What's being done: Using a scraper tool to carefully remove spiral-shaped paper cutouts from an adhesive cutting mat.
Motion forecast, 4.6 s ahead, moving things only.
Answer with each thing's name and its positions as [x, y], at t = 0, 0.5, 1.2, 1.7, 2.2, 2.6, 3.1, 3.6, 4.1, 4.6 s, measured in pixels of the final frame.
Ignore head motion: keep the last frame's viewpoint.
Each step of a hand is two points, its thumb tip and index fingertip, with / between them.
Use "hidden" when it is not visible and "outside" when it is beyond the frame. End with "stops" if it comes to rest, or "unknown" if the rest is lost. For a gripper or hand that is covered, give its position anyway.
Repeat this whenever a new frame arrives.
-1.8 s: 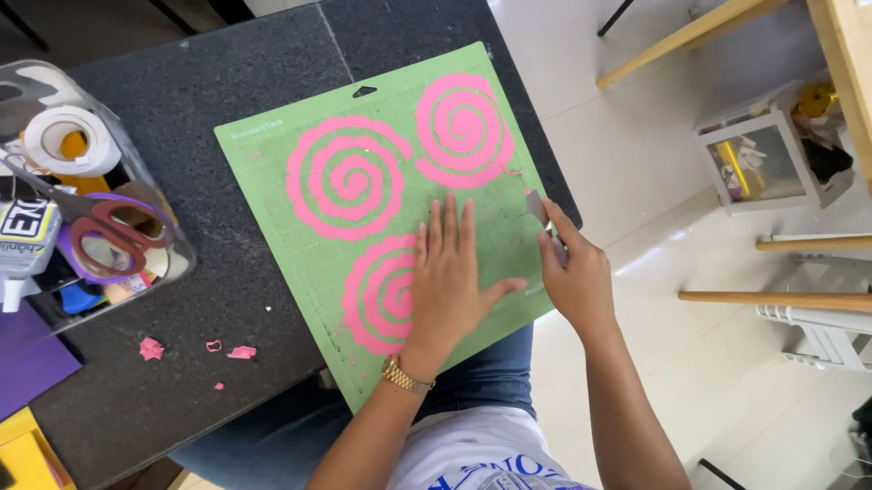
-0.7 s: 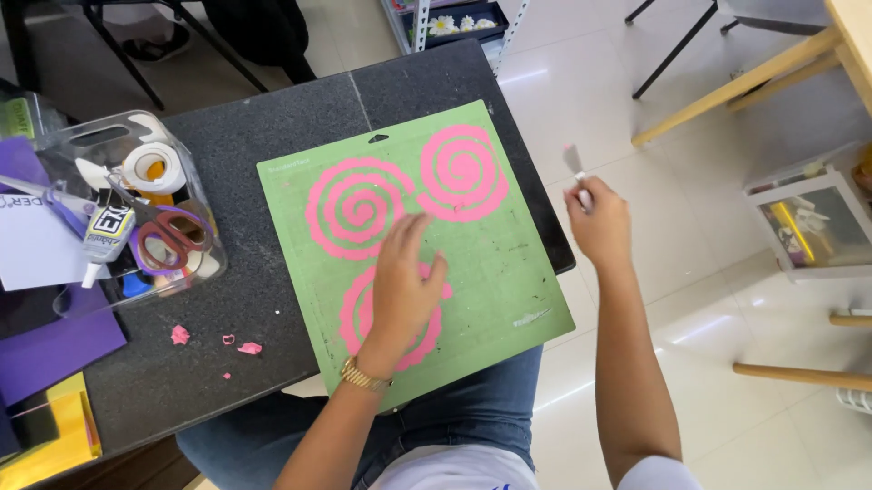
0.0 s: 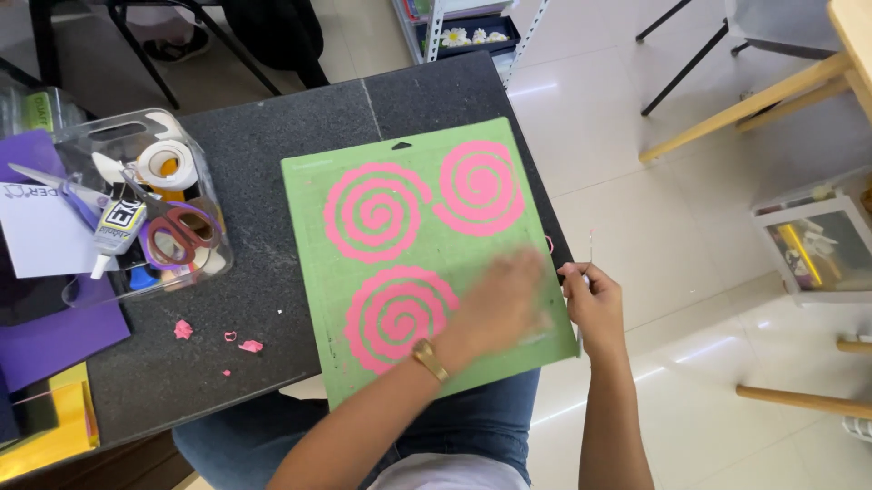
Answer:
green cutting mat: [426, 259] [426, 261] [444, 279] [444, 279] [444, 279] [456, 276] [478, 282] [499, 271] [496, 262] [484, 245]
metal scraper with white handle: [590, 267] [599, 317] [571, 302] [498, 388] [575, 336] [649, 328] [540, 290] [503, 272] [475, 275] [467, 252]
left hand: [549, 320]/[542, 274] [579, 320]/[579, 290] [419, 338]/[392, 289] [432, 368]/[426, 403] [345, 481]/[356, 421] [420, 414]/[427, 411] [462, 316]/[458, 273] [457, 325]/[427, 282] [472, 313]/[453, 266] [475, 316]/[449, 266]
right hand: [575, 270]/[565, 274] [569, 316]/[566, 311] [570, 322]/[563, 281] [514, 398]/[494, 375] [576, 347]/[576, 333] [615, 339]/[629, 349] [546, 320]/[536, 282] [516, 309]/[501, 274] [492, 313]/[477, 281] [484, 299]/[471, 261]

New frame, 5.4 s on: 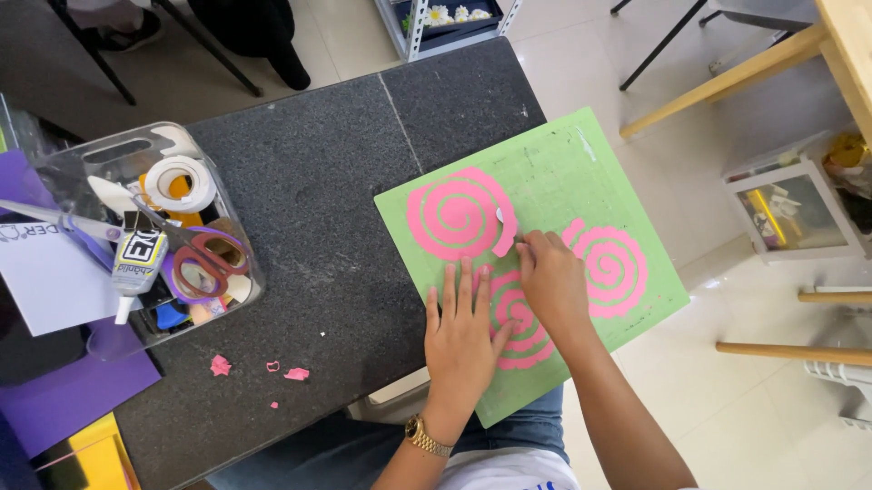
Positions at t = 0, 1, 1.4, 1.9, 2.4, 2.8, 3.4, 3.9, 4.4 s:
green cutting mat: [531, 259] [526, 249] [530, 260] [528, 259] [523, 256] [516, 257] [522, 282] [487, 292] [481, 276]
metal scraper with white handle: [514, 235] [520, 228] [545, 259] [535, 239] [519, 202] [522, 189] [504, 169] [552, 185] [544, 167]
pink paper spiral: [458, 215] [456, 214] [453, 216] [453, 216] [457, 215] [458, 214] [472, 211] [496, 184] [498, 179]
left hand: [517, 319]/[486, 268] [518, 320]/[486, 264] [518, 321]/[483, 268] [519, 319]/[483, 265] [520, 322]/[484, 266] [519, 321]/[484, 265] [480, 333]/[483, 270] [474, 229]/[439, 191] [485, 224]/[441, 184]
right hand: [523, 247]/[523, 247] [525, 238]/[519, 224] [534, 256]/[528, 237] [536, 252]/[525, 235] [527, 210]/[511, 202] [531, 193]/[520, 187] [524, 175]/[508, 169] [568, 202]/[557, 190] [563, 182]/[550, 175]

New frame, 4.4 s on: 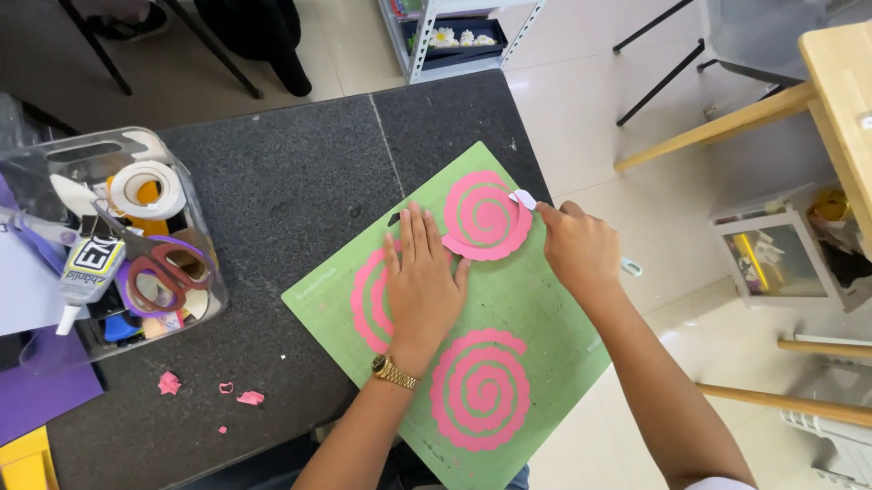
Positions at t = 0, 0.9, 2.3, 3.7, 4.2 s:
green cutting mat: [461, 313] [446, 338] [439, 341] [428, 240] [425, 250]
metal scraper with white handle: [534, 206] [566, 235] [537, 206] [569, 321] [575, 317]
pink paper spiral: [486, 215] [496, 237] [500, 245] [520, 304] [525, 300]
left hand: [470, 260]/[428, 215] [465, 272]/[441, 216] [468, 278]/[447, 220] [530, 363]/[495, 265] [537, 363]/[493, 265]
right hand: [552, 222]/[540, 214] [578, 252]/[573, 242] [539, 206]/[533, 206] [580, 345]/[573, 331] [585, 337]/[576, 325]

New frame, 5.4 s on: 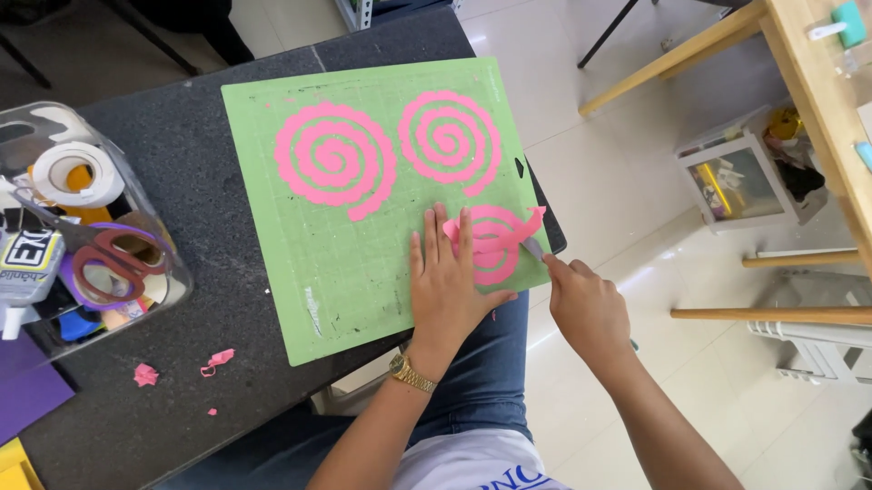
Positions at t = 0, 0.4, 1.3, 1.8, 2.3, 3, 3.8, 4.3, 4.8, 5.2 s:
green cutting mat: [392, 201] [392, 202] [414, 192] [447, 193] [451, 190] [469, 216] [492, 242] [484, 272] [483, 276] [480, 279]
metal scraper with white handle: [541, 255] [541, 252] [522, 217] [514, 274] [488, 280] [467, 243] [476, 241] [464, 221] [457, 198] [463, 200]
pink paper spiral: [490, 245] [492, 244] [492, 253] [453, 270] [434, 273] [430, 288] [423, 267] [408, 208] [406, 209] [416, 214]
left hand: [513, 304]/[463, 209] [510, 304]/[467, 210] [512, 320]/[477, 213] [429, 294]/[423, 206] [449, 314]/[366, 249] [432, 341]/[374, 239] [393, 289]/[388, 184] [463, 295]/[463, 263] [489, 307]/[467, 254] [489, 311]/[464, 251]
right hand: [557, 274]/[549, 266] [562, 272]/[552, 264] [542, 230]/[528, 226] [512, 286]/[508, 275] [495, 296]/[491, 282] [480, 248]/[472, 246] [483, 248]/[479, 247] [470, 241]/[468, 235] [464, 223]/[462, 221] [475, 212]/[467, 212]

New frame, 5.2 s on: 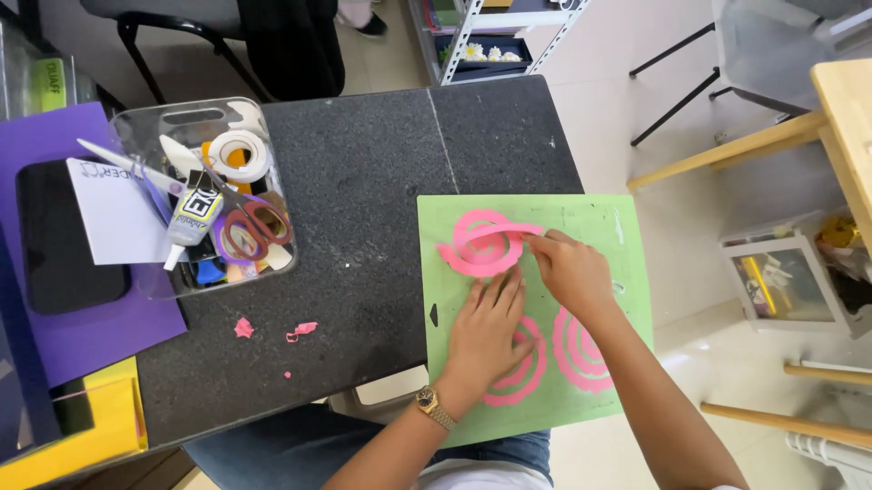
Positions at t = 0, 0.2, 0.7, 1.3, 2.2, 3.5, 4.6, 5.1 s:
green cutting mat: [534, 310] [536, 310] [474, 309] [496, 333] [488, 331] [510, 335] stops
metal scraper with white handle: [529, 237] [498, 216] [544, 222] [577, 232] [562, 209] [580, 319] [576, 329] [540, 299]
pink paper spiral: [484, 242] [472, 236] [495, 199] [540, 240] [542, 245] [562, 251] [554, 243] [549, 246]
left hand: [537, 342]/[523, 282] [536, 348]/[523, 284] [518, 294]/[501, 247] [534, 330]/[535, 279] [528, 336]/[535, 283] [515, 266]/[530, 255] [509, 231]/[516, 240] [518, 243]/[529, 234]
right hand: [538, 249]/[530, 249] [516, 226]/[504, 222] [558, 237]/[551, 228] [590, 244]/[583, 236] [558, 221]/[550, 222] [588, 334]/[581, 319] [588, 349]/[579, 329] [542, 327]/[535, 307]

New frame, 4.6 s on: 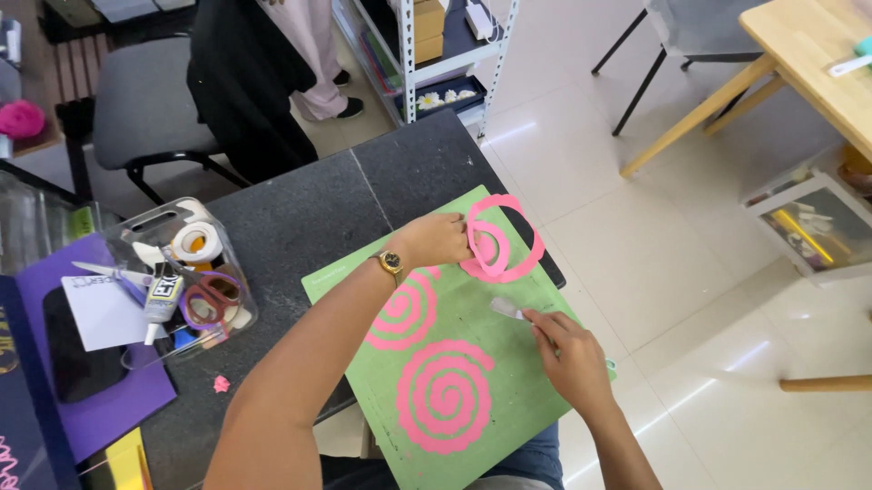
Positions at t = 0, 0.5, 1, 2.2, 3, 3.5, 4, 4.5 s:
metal scraper with white handle: [520, 314] [479, 294] [483, 276] [497, 280] [517, 240] [513, 221] [523, 238] [547, 233]
pink paper spiral: [496, 242] [483, 246] [481, 241] [478, 243] [479, 244] [482, 248] [488, 249] [457, 215]
left hand: [452, 242]/[461, 248] [463, 251]/[471, 240] [466, 256]/[474, 238] [472, 262]/[474, 239] [472, 270]/[470, 227] [473, 274]/[465, 223] [476, 275]/[471, 223] [442, 216]/[448, 213]
right hand: [535, 330]/[524, 314] [485, 319]/[478, 303] [485, 299]/[482, 285] [500, 307]/[497, 297] [522, 249]/[514, 243] [517, 231]/[510, 231] [525, 248]/[525, 251] [538, 247]/[541, 221]

